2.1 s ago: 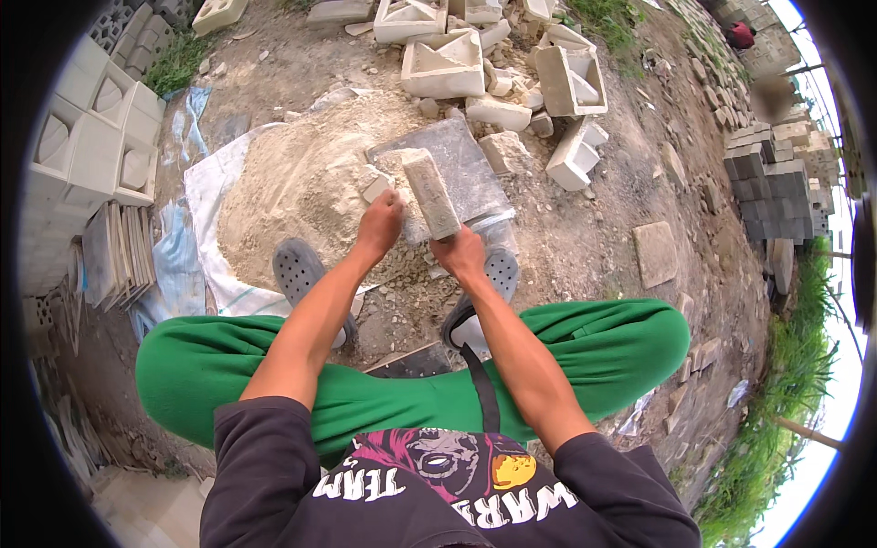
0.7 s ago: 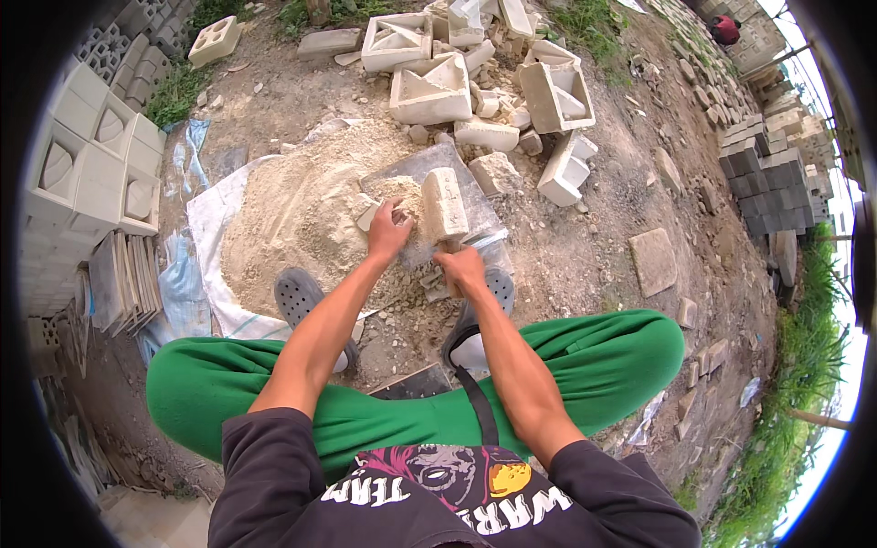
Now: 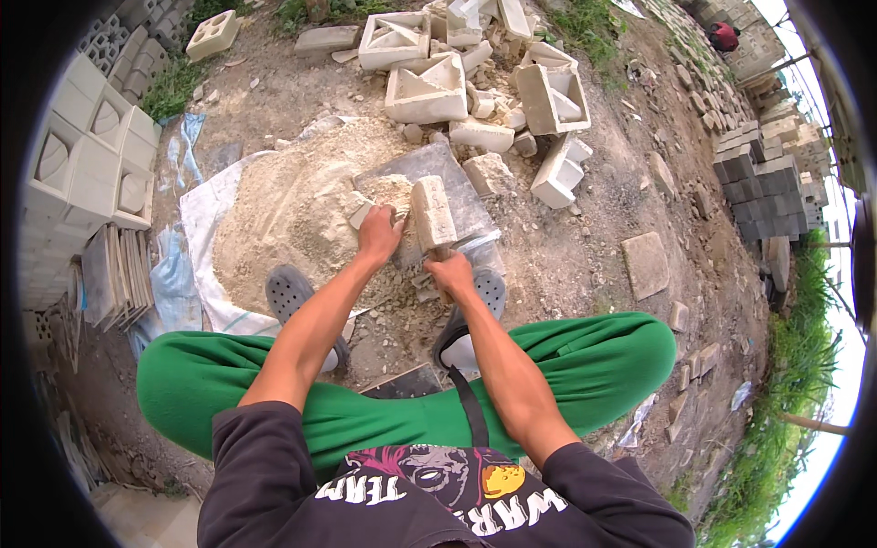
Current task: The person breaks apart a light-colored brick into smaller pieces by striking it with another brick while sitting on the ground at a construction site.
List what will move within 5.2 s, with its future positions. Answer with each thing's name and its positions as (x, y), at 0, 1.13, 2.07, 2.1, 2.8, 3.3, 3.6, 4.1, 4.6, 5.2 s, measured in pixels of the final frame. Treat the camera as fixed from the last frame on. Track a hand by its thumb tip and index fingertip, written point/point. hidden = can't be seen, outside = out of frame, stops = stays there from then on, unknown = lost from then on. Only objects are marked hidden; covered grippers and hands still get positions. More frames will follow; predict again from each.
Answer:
dusty block-headed wooden mallet: (433, 214) (427, 195) (430, 198) (431, 193) (434, 199) (439, 203) (441, 197) (420, 208) (420, 212) (448, 197)
left hand: (398, 222)/(391, 207) (394, 227)/(395, 225) (392, 222)/(392, 221) (392, 221)/(391, 220) (393, 225)/(393, 221) (390, 216)/(390, 208) (400, 219)/(394, 201) (393, 231)/(383, 219) (389, 233)/(384, 222) (396, 239)/(387, 230)
right hand: (425, 264)/(434, 261) (422, 239)/(432, 230) (427, 248)/(435, 247) (428, 243)/(436, 243) (434, 255)/(443, 252) (434, 253)/(445, 255) (435, 249)/(447, 251) (431, 255)/(444, 253) (434, 255)/(443, 254) (442, 250)/(453, 253)

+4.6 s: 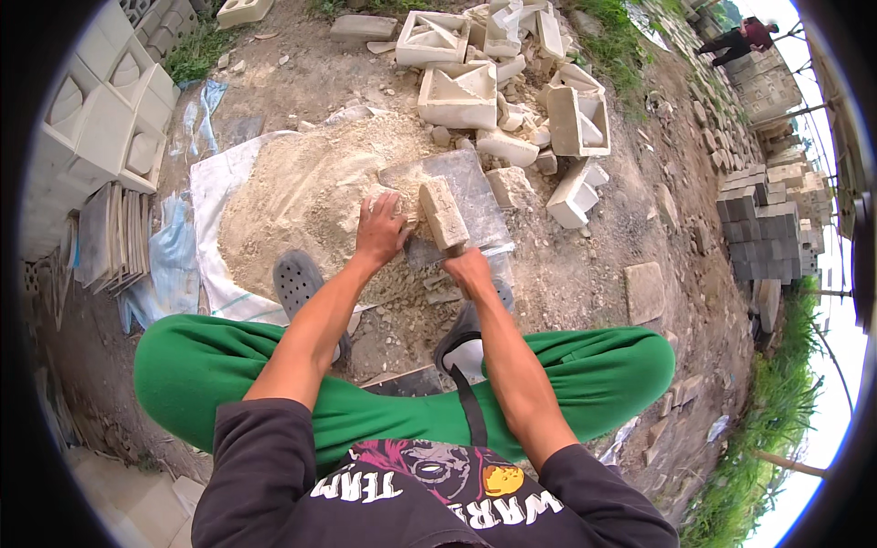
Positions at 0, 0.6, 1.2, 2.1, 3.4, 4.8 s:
dusty block-headed wooden mallet: (443, 215) (472, 205) (440, 218) (457, 184) (461, 184) (448, 195)
right hand: (450, 260)/(458, 259) (460, 256)/(469, 260) (443, 265)/(454, 261) (448, 240)/(453, 241) (442, 237)/(450, 241) (438, 247)/(447, 246)

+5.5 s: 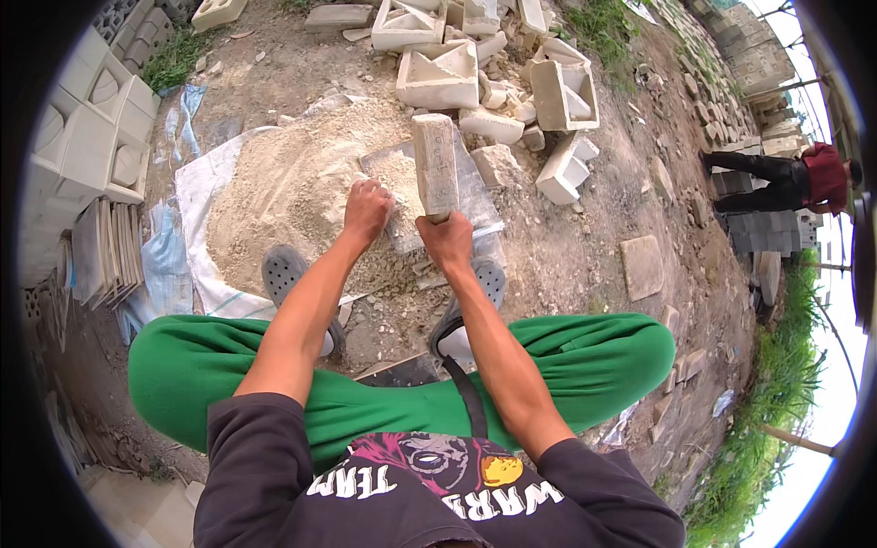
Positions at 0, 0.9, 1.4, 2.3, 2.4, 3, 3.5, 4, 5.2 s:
dusty block-headed wooden mallet: (436, 166) (449, 192) (449, 190) (430, 175) (433, 171) (441, 171) (450, 188) (435, 174) (425, 193)
left hand: (388, 204)/(388, 205) (392, 205)/(391, 187) (396, 208)/(392, 190) (398, 224)/(393, 215) (400, 224)/(393, 215) (400, 212)/(395, 203) (404, 216)/(397, 207) (402, 194)/(396, 189) (392, 197)/(396, 194)
right hand: (418, 223)/(427, 221) (435, 240)/(448, 240) (436, 240)/(448, 239) (422, 233)/(433, 232) (421, 229)/(431, 229) (431, 227)/(446, 224) (434, 236)/(449, 238) (429, 231)/(439, 225) (421, 238)/(432, 241)

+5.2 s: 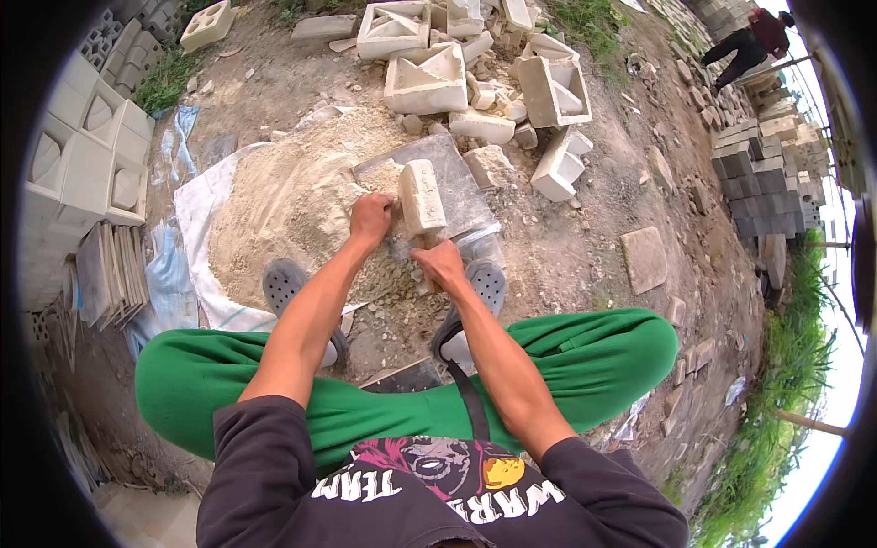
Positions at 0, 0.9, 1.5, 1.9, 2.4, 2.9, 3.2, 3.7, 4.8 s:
dusty block-headed wooden mallet: (422, 199) (432, 180) (425, 198) (438, 191) (444, 196) (442, 197) (443, 197) (441, 192) (437, 183)
left hand: (390, 204)/(394, 200) (385, 207)/(390, 200) (389, 210)/(395, 202) (398, 213)/(392, 206) (394, 221)/(388, 214) (402, 222)/(396, 208) (408, 216)/(400, 204) (404, 206)/(393, 199) (407, 208)/(404, 204)

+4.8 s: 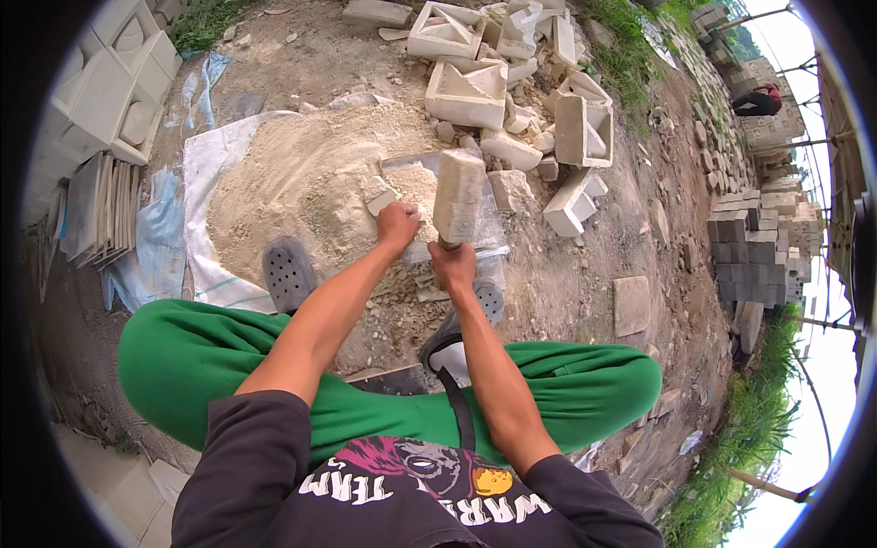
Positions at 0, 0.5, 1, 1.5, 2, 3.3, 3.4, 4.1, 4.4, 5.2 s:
dusty block-headed wooden mallet: (458, 196) (465, 193) (454, 194) (457, 189) (459, 180) (442, 207) (454, 194) (455, 178) (436, 203) (453, 204)
left hand: (421, 213)/(418, 209) (418, 214)/(413, 210) (415, 214)/(411, 211) (416, 215)/(411, 210) (407, 215)/(400, 213) (404, 211)/(403, 207) (408, 210)/(406, 207) (408, 208)/(405, 204) (410, 207)/(406, 203) (403, 227)/(398, 211)

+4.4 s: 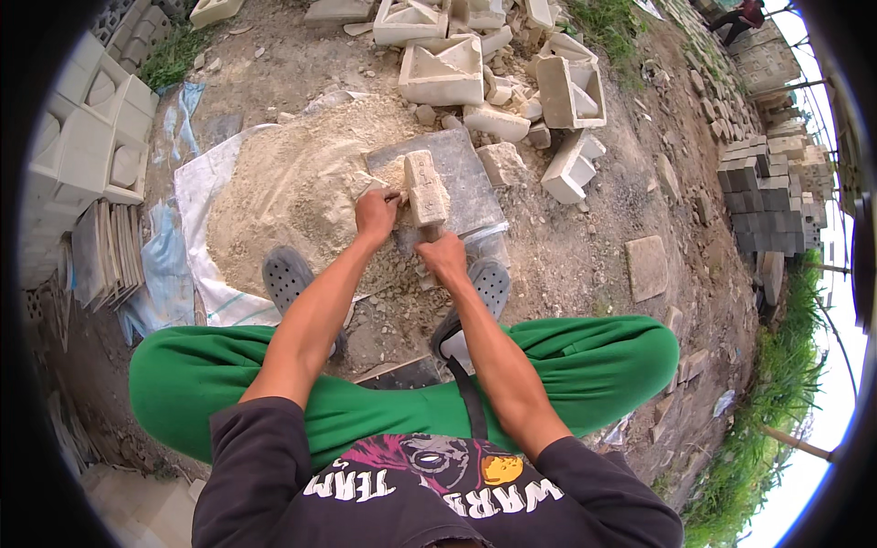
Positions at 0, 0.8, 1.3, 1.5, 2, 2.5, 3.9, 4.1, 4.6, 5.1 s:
dusty block-headed wooden mallet: (426, 189) (444, 188) (456, 192) (455, 191) (438, 160) (427, 169) (473, 192) (468, 192) (468, 193) (442, 174)
left hand: (401, 198)/(397, 194) (397, 219)/(389, 203) (413, 225)/(403, 214) (414, 208)/(405, 194) (397, 209)/(396, 194) (392, 208)/(390, 203) (405, 212)/(401, 203) (402, 210)/(400, 208) (405, 198)/(408, 198) (400, 211)/(405, 193)
right hand: (417, 245)/(431, 242) (433, 243)/(442, 240) (438, 240)/(449, 242) (438, 240)/(449, 244) (425, 220)/(431, 221) (424, 227)/(433, 228) (452, 239)/(461, 241) (449, 239)/(459, 244) (452, 239)/(459, 241) (433, 231)/(446, 233)

